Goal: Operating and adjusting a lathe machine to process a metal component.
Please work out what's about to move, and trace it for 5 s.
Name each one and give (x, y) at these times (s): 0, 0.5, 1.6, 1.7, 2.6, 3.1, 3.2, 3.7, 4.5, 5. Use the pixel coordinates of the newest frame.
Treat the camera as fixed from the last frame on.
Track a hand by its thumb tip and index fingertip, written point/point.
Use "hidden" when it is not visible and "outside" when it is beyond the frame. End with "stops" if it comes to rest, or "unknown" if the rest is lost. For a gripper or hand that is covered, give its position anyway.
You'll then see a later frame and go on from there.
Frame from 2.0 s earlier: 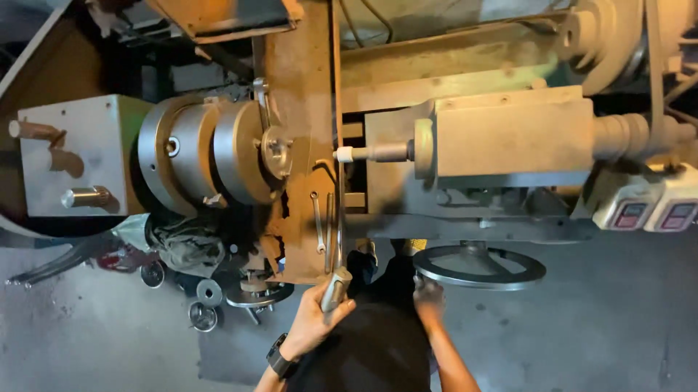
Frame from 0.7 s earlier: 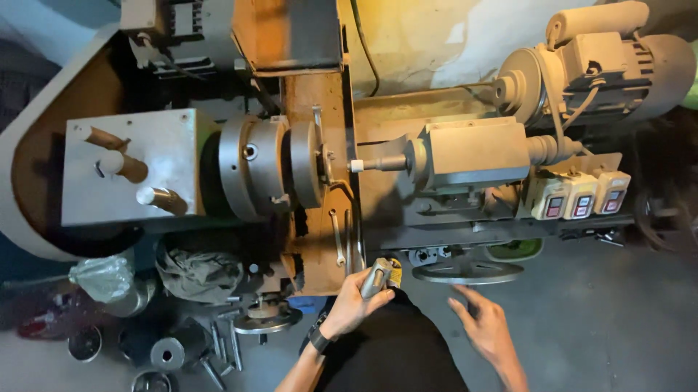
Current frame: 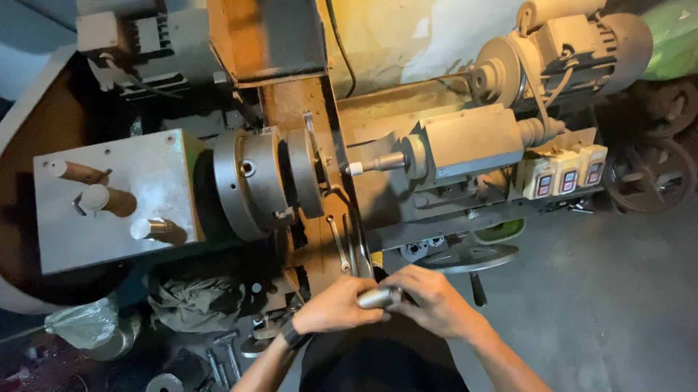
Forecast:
T-shaped metal tool: (377, 297) (351, 155) (342, 139) stops
left hand: (382, 319)/(381, 298) (343, 177)/(343, 148) (331, 154)/(327, 131) stops
right hand: (392, 307)/(385, 283) (368, 165)/(363, 141) (357, 150)/(354, 128) stops

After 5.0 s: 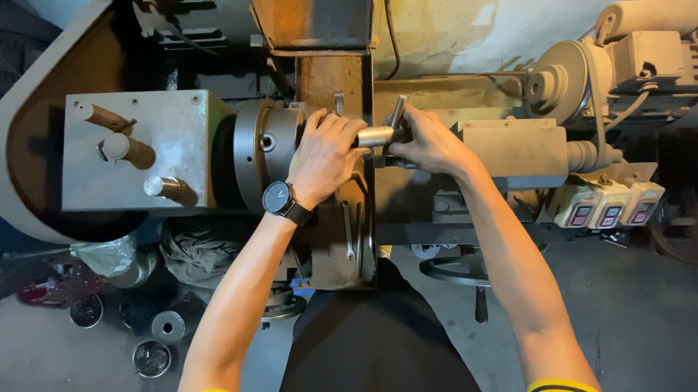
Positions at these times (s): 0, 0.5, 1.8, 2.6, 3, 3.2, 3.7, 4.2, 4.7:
T-shaped metal tool: (376, 135) (376, 135) (369, 141) stops
left hand: (362, 152)/(362, 125) (362, 151)/(362, 125) (361, 169)/(351, 134) (361, 174)/(353, 146) stops
right hand: (393, 149)/(392, 124) (391, 149)/(393, 125) (387, 148)/(386, 125) (384, 145)/(377, 122) stops

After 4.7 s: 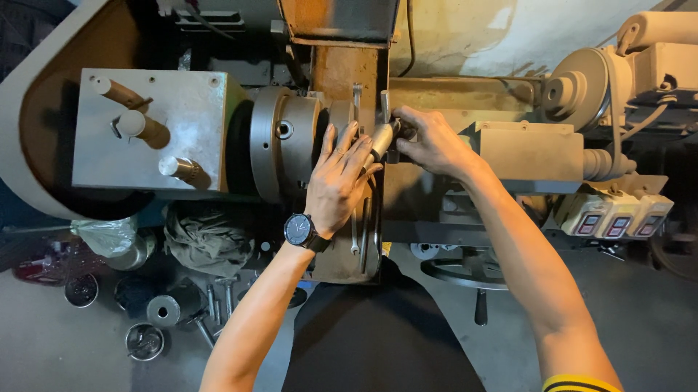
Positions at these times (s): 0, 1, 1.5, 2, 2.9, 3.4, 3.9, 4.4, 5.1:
T-shaped metal tool: (382, 142) (382, 143) (382, 142) (382, 142) (381, 142) (387, 140) (419, 282) (465, 315) (439, 346)
left hand: (376, 167)/(369, 142) (377, 169)/(370, 141) (377, 169)/(371, 141) (378, 169)/(371, 143) (376, 169)/(370, 142) (376, 177)/(371, 146) (426, 301)/(429, 283) (479, 336)/(476, 320) (436, 360)/(427, 344)
right hand: (397, 142)/(392, 116) (398, 143)/(392, 118) (399, 144)/(394, 119) (399, 144)/(394, 119) (399, 144)/(394, 119) (405, 149)/(400, 122) (461, 278)/(461, 259) (614, 260)/(661, 247) (441, 345)/(432, 337)

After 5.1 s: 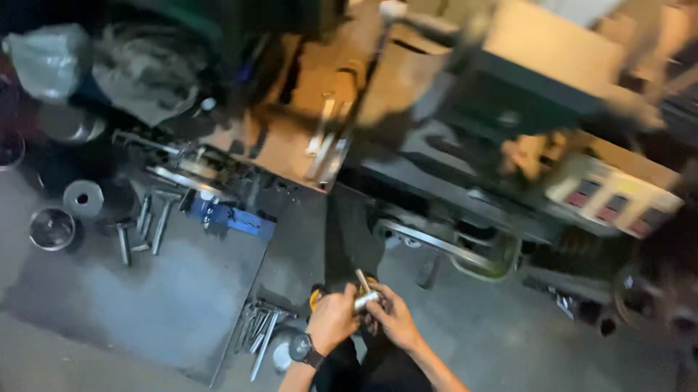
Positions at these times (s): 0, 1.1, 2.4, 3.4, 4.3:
small metal handwheel: (188, 183) (188, 183) (188, 183) (173, 214) (143, 219)
left hand: (359, 312)/(354, 293) (354, 225)/(344, 209) (213, 230)/(210, 191) (111, 225)/(118, 222) (92, 229)/(108, 233)
right hand: (369, 301)/(363, 292) (378, 128)/(385, 122) (348, 280)/(335, 271) (70, 242)/(87, 224) (107, 213)/(130, 206)

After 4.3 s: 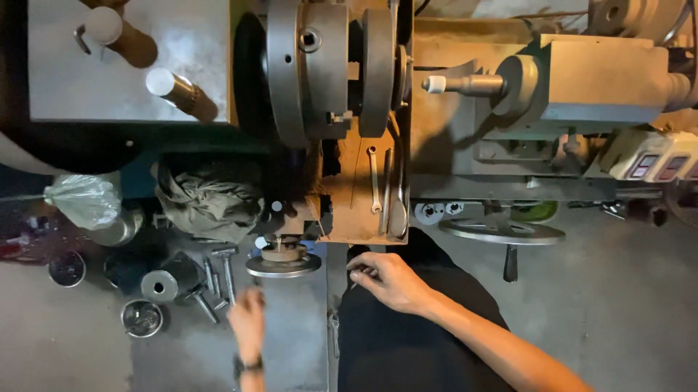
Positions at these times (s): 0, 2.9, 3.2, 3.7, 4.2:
small metal handwheel: (282, 265) (286, 253) (286, 238) (286, 244) (286, 250)
left hand: (272, 284)/(275, 283) (321, 271)/(314, 264) (248, 243)/(250, 246) (293, 261)/(285, 263) (310, 263)/(311, 262)

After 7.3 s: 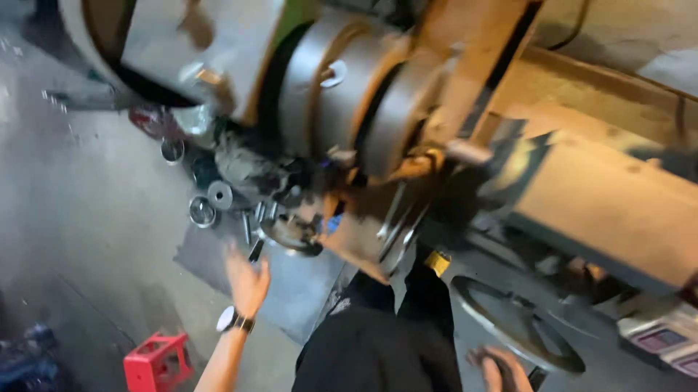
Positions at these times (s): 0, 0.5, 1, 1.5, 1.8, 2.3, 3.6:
small metal handwheel: (290, 236) (297, 237) (306, 233) (291, 240) (287, 243) (274, 258) (265, 252)
left hand: (265, 259)/(236, 242) (274, 244)/(273, 236) (285, 242)/(286, 236) (306, 269)/(308, 272) (271, 254)/(272, 249) (275, 262)/(256, 255) (226, 229)/(223, 235)

